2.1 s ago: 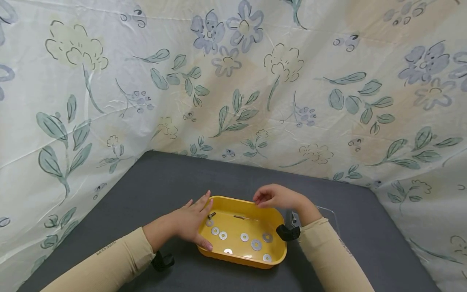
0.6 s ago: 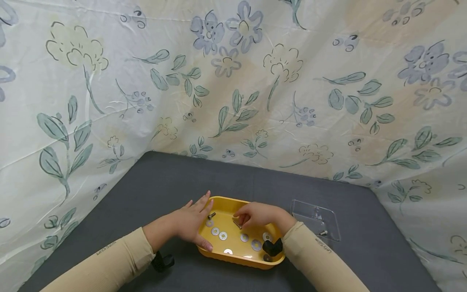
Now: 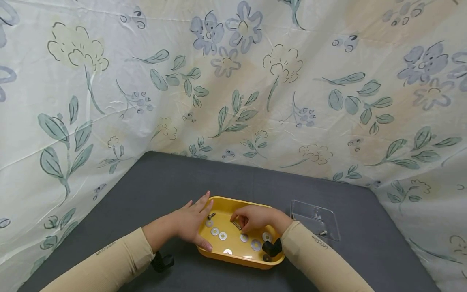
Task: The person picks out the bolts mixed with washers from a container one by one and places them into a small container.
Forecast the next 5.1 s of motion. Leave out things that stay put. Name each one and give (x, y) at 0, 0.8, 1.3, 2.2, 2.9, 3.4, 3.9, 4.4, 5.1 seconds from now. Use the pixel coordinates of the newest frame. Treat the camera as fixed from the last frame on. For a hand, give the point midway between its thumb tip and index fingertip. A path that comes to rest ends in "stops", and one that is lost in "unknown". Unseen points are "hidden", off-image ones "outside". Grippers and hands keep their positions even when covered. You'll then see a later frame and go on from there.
long thin metal bolt: (236, 225) (239, 227) (242, 217) (272, 200) (295, 197) (309, 199) (311, 204) (296, 222) (296, 222)
right hand: (237, 229) (240, 231) (243, 220) (272, 202) (296, 199) (311, 202) (313, 205) (311, 204) (304, 199)

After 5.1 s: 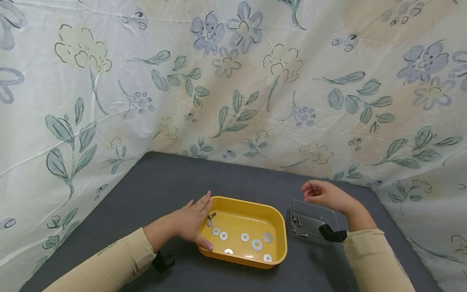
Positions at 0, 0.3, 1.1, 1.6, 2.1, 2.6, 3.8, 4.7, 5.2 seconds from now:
right hand: (305, 197) (297, 197) (256, 201) (233, 206) (219, 219) (214, 225) (218, 222) (215, 225) (219, 226)

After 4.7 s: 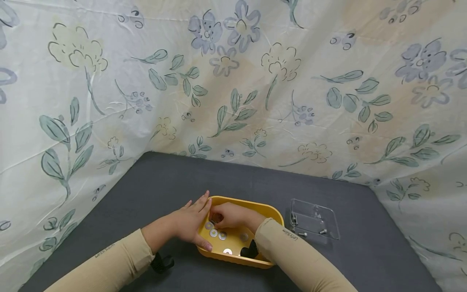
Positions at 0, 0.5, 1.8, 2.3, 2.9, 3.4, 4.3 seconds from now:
short dark bolt: (213, 222) (218, 221) (250, 199) (273, 193) (298, 194) (312, 202) (304, 222)
right hand: (214, 226) (218, 226) (251, 204) (274, 196) (300, 198) (313, 204) (314, 208)

